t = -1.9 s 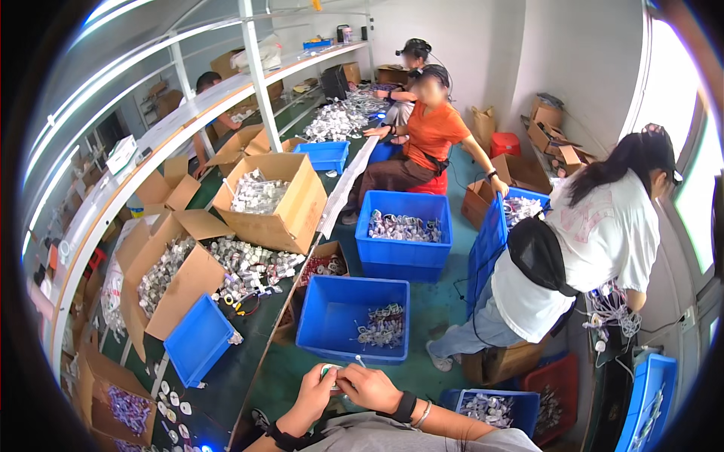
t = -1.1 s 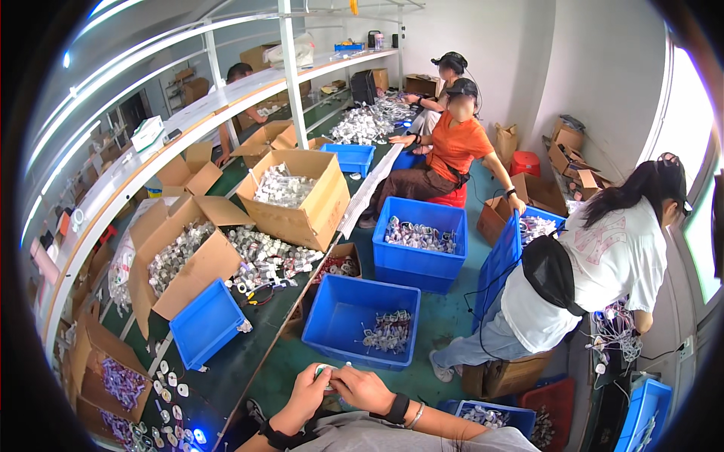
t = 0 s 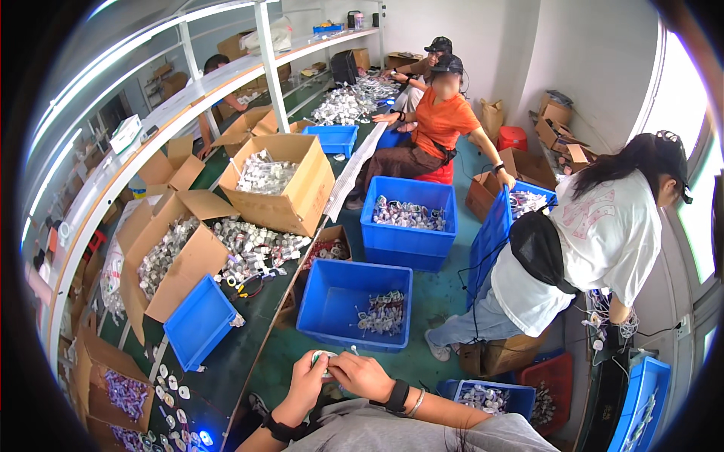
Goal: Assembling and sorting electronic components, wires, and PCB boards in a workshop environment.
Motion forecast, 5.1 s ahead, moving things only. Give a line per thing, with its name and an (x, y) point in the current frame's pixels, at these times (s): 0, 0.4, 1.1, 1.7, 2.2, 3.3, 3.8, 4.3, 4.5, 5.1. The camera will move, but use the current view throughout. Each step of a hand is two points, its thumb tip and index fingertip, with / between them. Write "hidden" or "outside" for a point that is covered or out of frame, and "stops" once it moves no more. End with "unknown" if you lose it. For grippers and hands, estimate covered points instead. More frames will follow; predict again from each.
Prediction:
white circuit board assembly with wired motor and battery: (322, 362) (318, 362) (288, 363) (268, 351) (263, 332) (274, 337) (280, 334) (278, 336) (272, 335) (292, 336)
left hand: (323, 355)/(331, 358) (319, 356)/(327, 357) (289, 355)/(302, 355) (269, 341)/(284, 343) (264, 320)/(279, 325) (270, 318)/(287, 328) (273, 310)/(292, 322) (273, 314)/(289, 326) (265, 314)/(283, 324) (285, 318)/(299, 325)
right hand: (333, 369)/(332, 364) (328, 368)/(328, 363) (296, 370)/(294, 364) (278, 358)/(270, 350) (275, 340)/(270, 336) (283, 342)/(288, 352) (291, 342)/(293, 354) (288, 342)/(290, 344) (281, 343)/(285, 340) (309, 348)/(313, 344)

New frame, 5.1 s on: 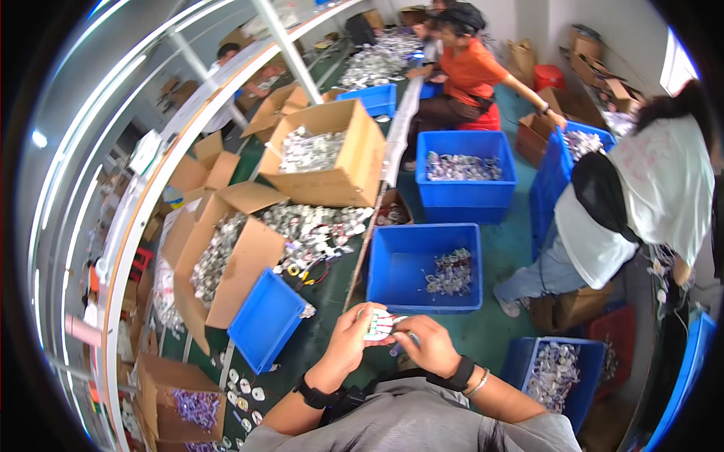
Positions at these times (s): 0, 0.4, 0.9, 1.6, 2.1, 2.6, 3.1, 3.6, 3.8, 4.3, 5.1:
white circuit board assembly with wired motor and battery: (378, 325) (394, 326) (402, 327) (385, 332) (385, 329) (384, 327) (384, 326) (376, 327) (374, 330) (329, 330) (303, 333)
left hand: (367, 308)/(384, 312) (382, 307)/(400, 310) (382, 306)/(405, 308) (365, 316)/(386, 318) (364, 312)/(384, 314) (361, 311)/(381, 312) (361, 312)/(384, 314) (351, 314)/(373, 315) (348, 318)/(371, 319) (300, 319)/(323, 313) (276, 319)/(301, 316)
right hand: (398, 335)/(402, 330) (412, 343)/(412, 335) (424, 348)/(428, 345) (409, 354)/(415, 350) (415, 347)/(416, 341) (416, 351)/(415, 345) (420, 340)/(419, 334) (419, 338)/(419, 334) (414, 344)/(412, 342) (390, 351)/(385, 344) (375, 355)/(370, 344)

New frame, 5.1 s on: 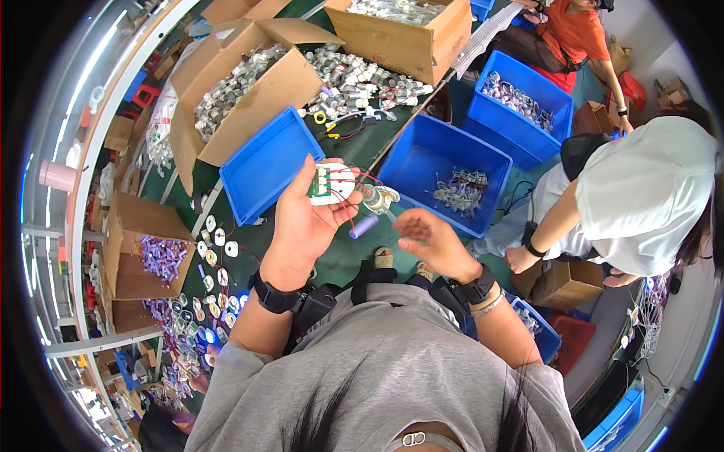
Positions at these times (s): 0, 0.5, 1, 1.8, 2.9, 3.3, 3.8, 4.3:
white circuit board assembly with wired motor and battery: (333, 185) (360, 177) (375, 181) (362, 164) (354, 144) (353, 144) (356, 142) (361, 146)
left hand: (305, 157)/(337, 162) (339, 142)/(371, 156) (359, 142)/(394, 164) (356, 135)/(377, 148) (340, 124)/(362, 138) (337, 119)/(360, 133) (341, 118)/(364, 129) (343, 114)/(368, 128)
right hand: (401, 241)/(399, 227) (391, 218)/(398, 208) (397, 206)/(403, 198) (374, 177)/(375, 176) (361, 170)/(370, 163) (354, 177)/(369, 165) (360, 202)/(376, 188) (356, 209)/(376, 195)

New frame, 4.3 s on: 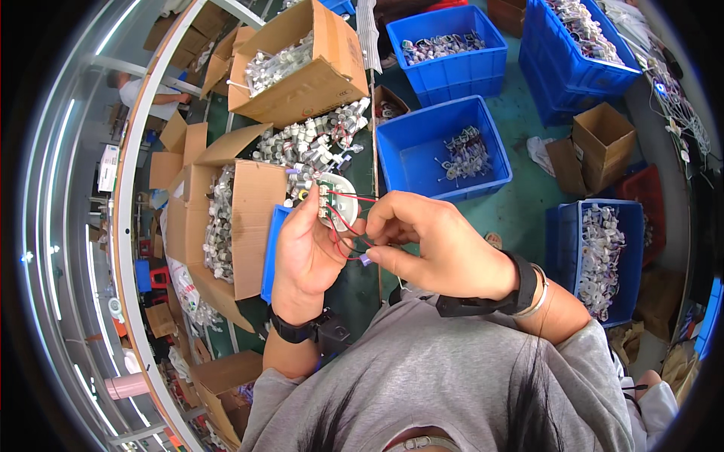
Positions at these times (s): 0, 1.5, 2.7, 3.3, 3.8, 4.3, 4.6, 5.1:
white circuit board assembly with wired motor and battery: (336, 203) (379, 230) (478, 204) (374, 313) (311, 411) (287, 425) (299, 433) (342, 329)
left hand: (304, 188)/(331, 182) (381, 239)/(376, 222) (459, 202)/(467, 200) (355, 327)/(367, 308) (306, 421)/(308, 409) (286, 433)/(287, 424) (298, 438)/(301, 433) (328, 339)/(333, 331)
right hand: (372, 259)/(379, 234) (418, 259)/(423, 240) (516, 210)/(508, 204) (482, 232)/(480, 228) (437, 248)/(440, 245) (387, 273)/(386, 271) (379, 280)/(378, 276) (382, 283)/(383, 277)

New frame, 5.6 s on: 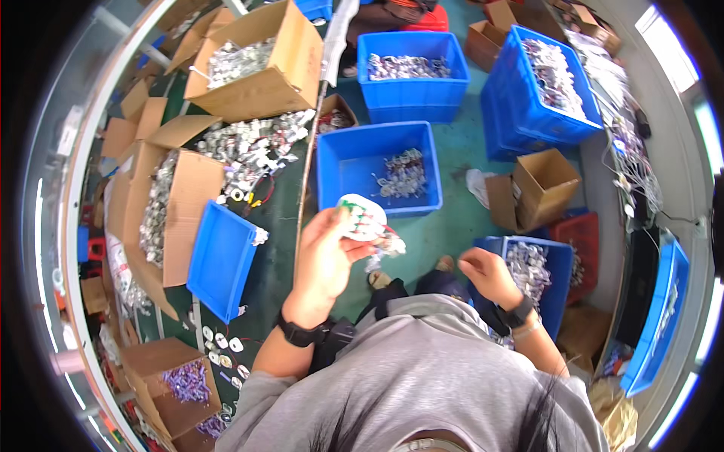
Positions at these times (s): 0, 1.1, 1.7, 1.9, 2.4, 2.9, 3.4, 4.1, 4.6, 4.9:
white circuit board assembly with wired motor and battery: (362, 218) (510, 122) (502, 66) (499, 65) (497, 65) (541, 69) (566, 87) (571, 89) (588, 101) (594, 108)
left hand: (339, 212)/(354, 213) (499, 104)/(507, 113) (498, 54)/(500, 62) (495, 52)/(498, 61) (492, 50)/(496, 60) (539, 57)/(541, 63) (566, 76)/(567, 82) (570, 78)/(570, 85) (586, 90)/(587, 97) (592, 97)/(593, 104)
right hand: (460, 266)/(461, 263) (543, 242)/(544, 242) (539, 249)/(538, 253) (535, 264)/(533, 269) (569, 204)/(567, 208) (596, 200)/(593, 203) (608, 211)/(606, 215) (628, 197)/(625, 200) (635, 181)/(637, 183) (633, 183)/(634, 185)

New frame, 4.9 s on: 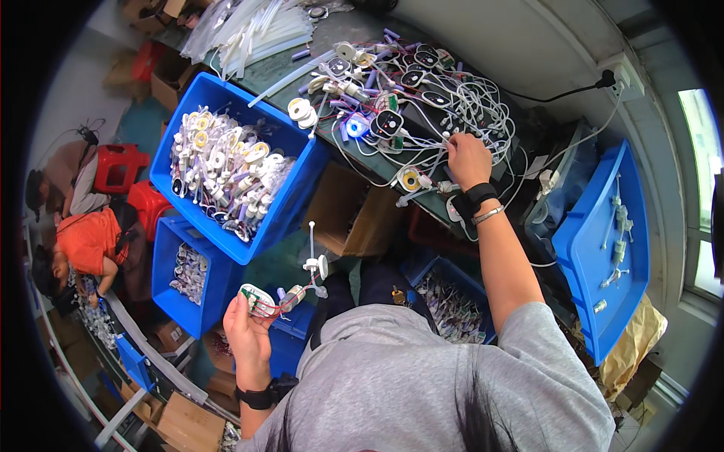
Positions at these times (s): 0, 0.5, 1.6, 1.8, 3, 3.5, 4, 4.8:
white circuit board assembly with wired motor and battery: (259, 303) (267, 290) (293, 264) (301, 254) (312, 250) (316, 248) (316, 254) (320, 247)
left hand: (239, 293)/(251, 293) (247, 280)/(260, 281) (274, 252)/(286, 257) (282, 242)/(293, 245) (293, 239)/(303, 243) (299, 238)/(309, 244) (299, 244)/(309, 248) (305, 237)/(315, 242)
right hand: (449, 146)/(454, 145) (468, 121)/(473, 113) (444, 115)/(447, 112) (435, 123)/(441, 114) (451, 91)/(449, 91) (451, 82)/(449, 81) (447, 91)/(444, 86) (463, 77)/(462, 74)

